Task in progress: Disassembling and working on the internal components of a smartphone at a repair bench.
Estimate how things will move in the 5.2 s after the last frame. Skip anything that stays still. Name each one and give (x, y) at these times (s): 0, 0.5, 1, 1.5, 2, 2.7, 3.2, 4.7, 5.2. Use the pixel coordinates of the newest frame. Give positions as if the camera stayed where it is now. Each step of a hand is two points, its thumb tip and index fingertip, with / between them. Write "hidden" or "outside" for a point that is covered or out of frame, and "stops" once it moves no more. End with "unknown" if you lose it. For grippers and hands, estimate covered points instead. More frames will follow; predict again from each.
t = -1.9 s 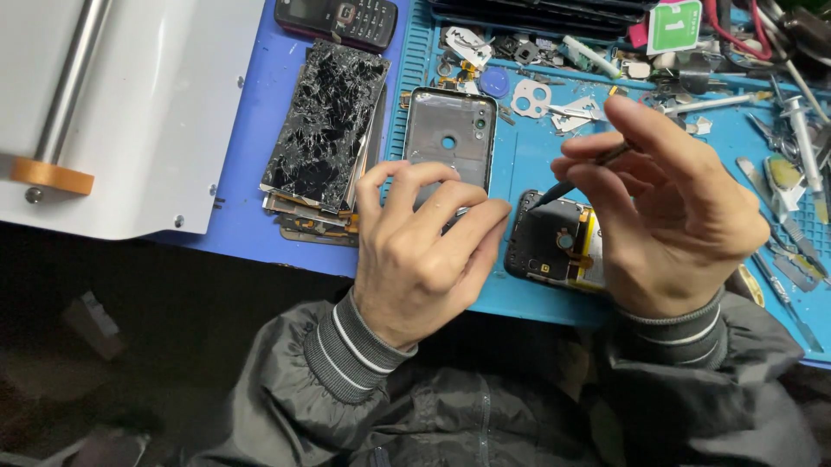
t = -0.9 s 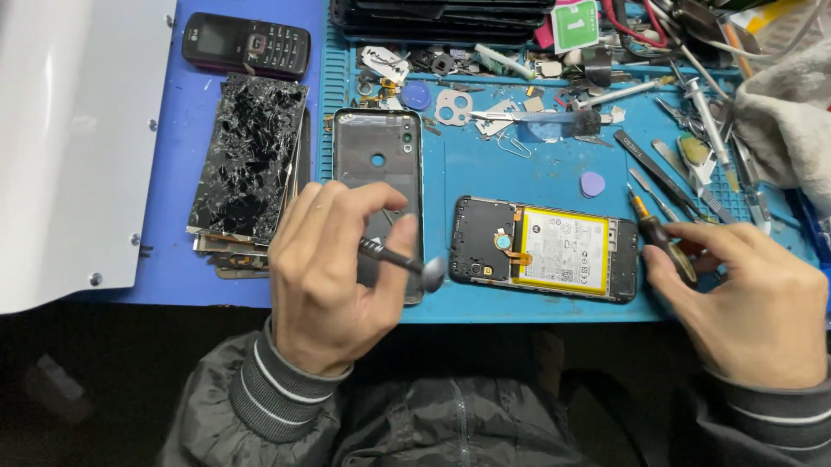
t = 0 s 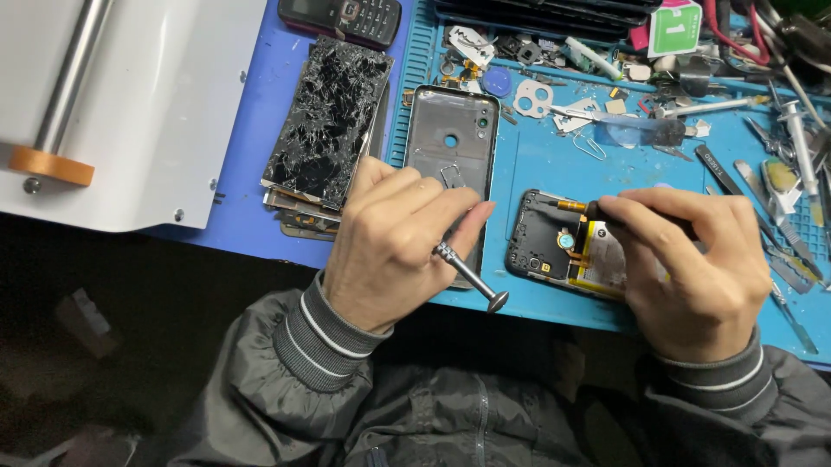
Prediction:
slim black precision screwdriver with silver cap: (452, 257) (461, 262) (555, 225) (629, 157) (621, 166) hidden hidden hidden (592, 179)
brown-handled screwdriver with gold collar: (600, 210) (654, 210) (726, 285) stops
left hand: (483, 204)/(476, 206) (474, 212)/(467, 221) (543, 232)/(537, 216) (510, 238)/(516, 175) (509, 219)/(513, 186) (587, 200)/(549, 197) (565, 205)/(568, 192) (560, 206)/(564, 184) (496, 208)/(529, 139)
right hand: (621, 215)/(609, 200) (670, 236)/(665, 197) (642, 278)/(699, 205) (630, 138)/(757, 93) (614, 152)/(714, 122) (581, 198)/(608, 163) (592, 172)/(610, 122) (585, 200)/(592, 127) (580, 170)/(623, 118)

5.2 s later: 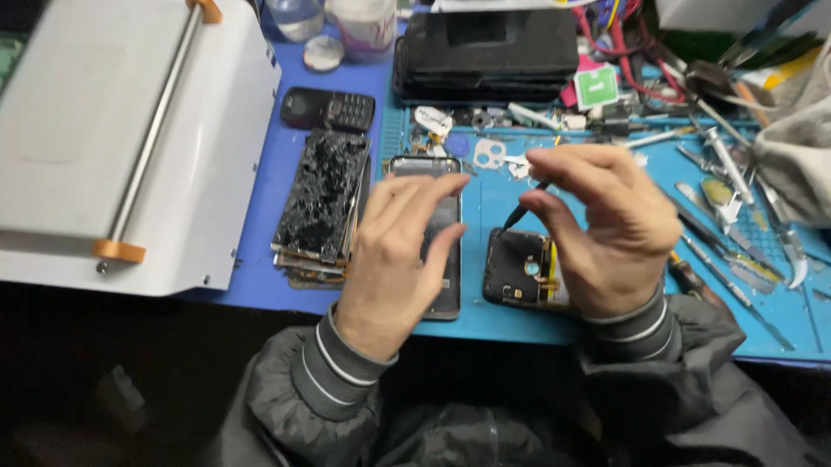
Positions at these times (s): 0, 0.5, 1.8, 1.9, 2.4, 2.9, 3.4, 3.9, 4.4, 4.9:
slim black precision screwdriver with silver cap: (526, 204) (514, 195) (514, 202) (534, 196) (520, 214) (396, 235) (401, 278) (439, 280) (440, 279) (428, 286)
brown-handled screwdriver with gold collar: (691, 279) (691, 279) (691, 279) (693, 275) (703, 261) (715, 244) (540, 228) (533, 234) (534, 232) (613, 231)
left hand: (457, 236)/(469, 178) (455, 242)/(463, 219) (459, 237)/(473, 219) (457, 235)/(471, 212) (479, 229)/(515, 169) (428, 236)/(398, 259) (423, 220)/(423, 212) (456, 237)/(456, 225) (453, 241)/(452, 231) (429, 248)/(423, 252)
right hand: (518, 197)/(536, 154) (536, 182)/(531, 134) (518, 186)/(534, 141) (545, 179)/(566, 132) (630, 242)/(696, 150) (707, 259)/(714, 225) (565, 238)/(541, 219) (560, 246)/(535, 224) (560, 243)/(540, 221) (640, 253)/(626, 217)

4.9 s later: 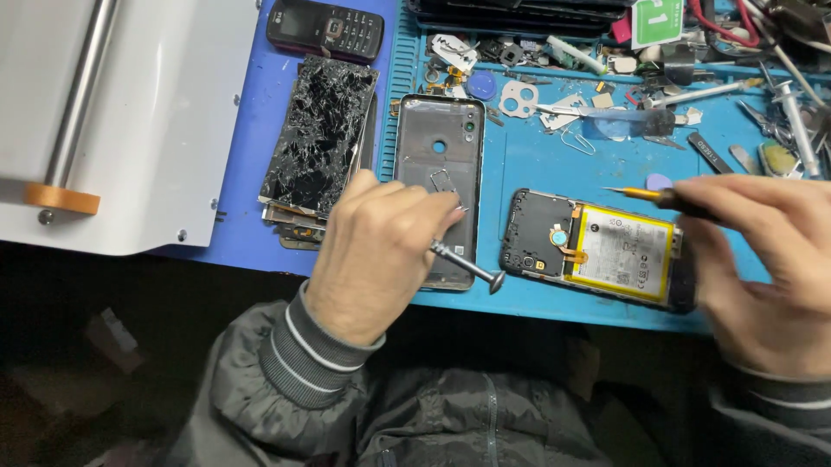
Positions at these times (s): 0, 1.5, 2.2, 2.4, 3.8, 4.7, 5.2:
slim black precision screwdriver with silver cap: (447, 253) (647, 166) (615, 171) (608, 173) (612, 172) (611, 175) (618, 163)
brown-handled screwdriver with gold collar: (675, 201) hidden (777, 291) stops
left hand: (450, 210)/(443, 214) (536, 216)/(547, 167) (590, 204)/(613, 173) (603, 232)/(593, 133) (524, 198)/(562, 157) (515, 202)/(574, 111) (512, 215)/(572, 133)
right hand: (694, 226)/(687, 184) (656, 143)/(756, 122) (604, 183)/(639, 162) (615, 169)/(642, 136) (630, 147)/(656, 119) (608, 152)/(648, 116) (626, 146)/(656, 99)

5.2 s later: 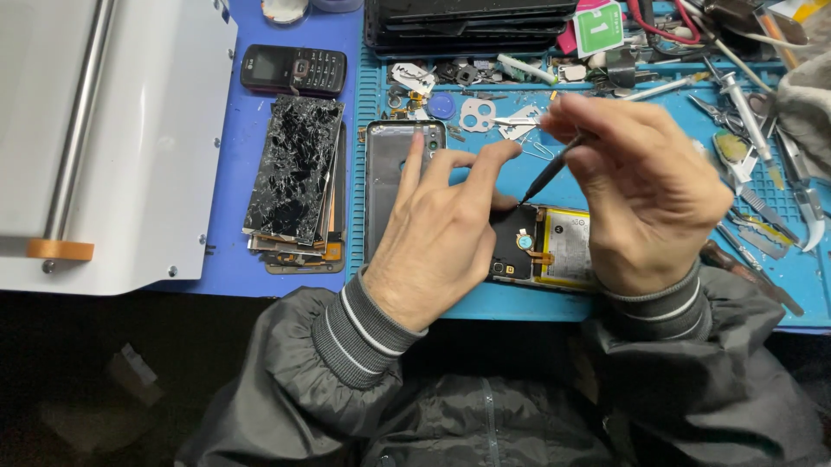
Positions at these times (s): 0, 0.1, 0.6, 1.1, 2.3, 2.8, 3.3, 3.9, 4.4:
slim black precision screwdriver with silver cap: (554, 166) (559, 172) (596, 158) (435, 165) (415, 245) (453, 259) (416, 233) (827, 247) (767, 255)
brown-handled screwdriver with gold collar: (735, 266) (735, 266) hidden hidden (573, 199) (637, 202) (732, 245) (719, 236) (719, 236)
left hand: (472, 224)/(512, 143) (472, 224)/(511, 143) (477, 210)/(500, 143) (443, 203)/(440, 162) (442, 201)/(431, 207) (472, 206)/(464, 208) (458, 214)/(447, 195) (630, 252)/(672, 141) (606, 259)/(626, 216)
right hand: (560, 149)/(576, 104) (560, 152)/(583, 115) (558, 171)/(569, 132) (685, 256)/(698, 223) (574, 204)/(555, 190) (629, 204)/(621, 184) (729, 240)/(738, 217) outside (768, 256)/outside

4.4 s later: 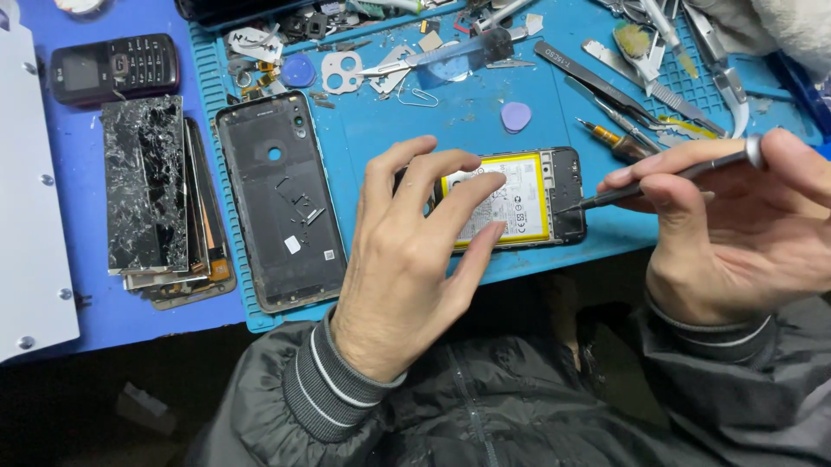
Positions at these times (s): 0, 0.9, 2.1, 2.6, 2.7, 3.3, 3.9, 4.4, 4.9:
slim black precision screwdriver with silver cap: (660, 183) (669, 88) (638, 117) stops
black and blue screwdriver: hidden hidden outside outside outside (716, 181) (663, 168) (631, 142) (560, 160)
left hand: (491, 229)/(496, 177) (510, 247)/(508, 218) (490, 275)/(500, 246) (485, 282)/(498, 229) (486, 285)/(499, 228) (487, 269)/(491, 240) (485, 260)/(484, 232) (499, 251)/(500, 201) (574, 207)/(524, 167)
right hand: (663, 182)/(773, 135) (686, 111)/(688, 73) outside outside outside (820, 169)/(771, 137) (741, 154)/(700, 125) (695, 227)/(667, 187) (603, 170)/(634, 139)

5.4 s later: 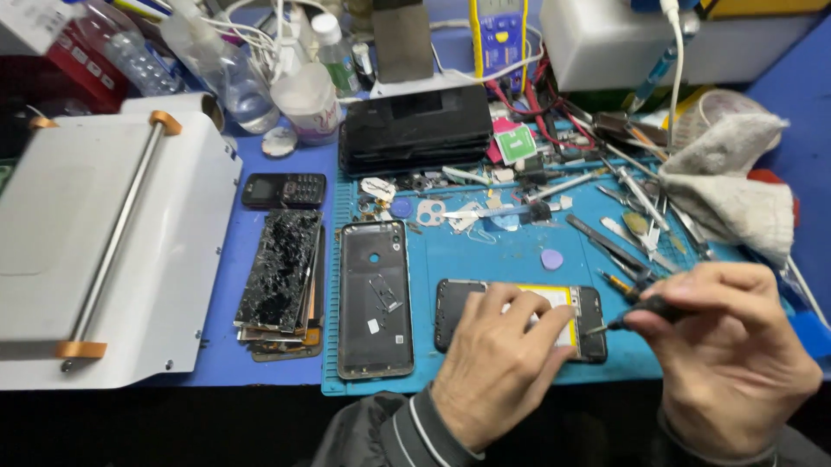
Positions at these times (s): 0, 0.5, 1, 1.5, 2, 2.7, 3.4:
black and blue screwdriver: (656, 310) (631, 283) (639, 289) (647, 295) (629, 282) (647, 285) (667, 284)
left hand: (566, 347)/(570, 306) (562, 374)/(554, 328) (561, 370)/(552, 320) (559, 369)/(550, 321) (558, 370)/(549, 323) (560, 370)/(550, 323) (564, 373)/(551, 323)
right hand: (628, 321)/(685, 292) (677, 284)/(687, 250) (671, 294)/(679, 256) (681, 304)/(698, 263) (681, 294)/(667, 246) (688, 291)/(691, 248) (692, 283)/(704, 242)

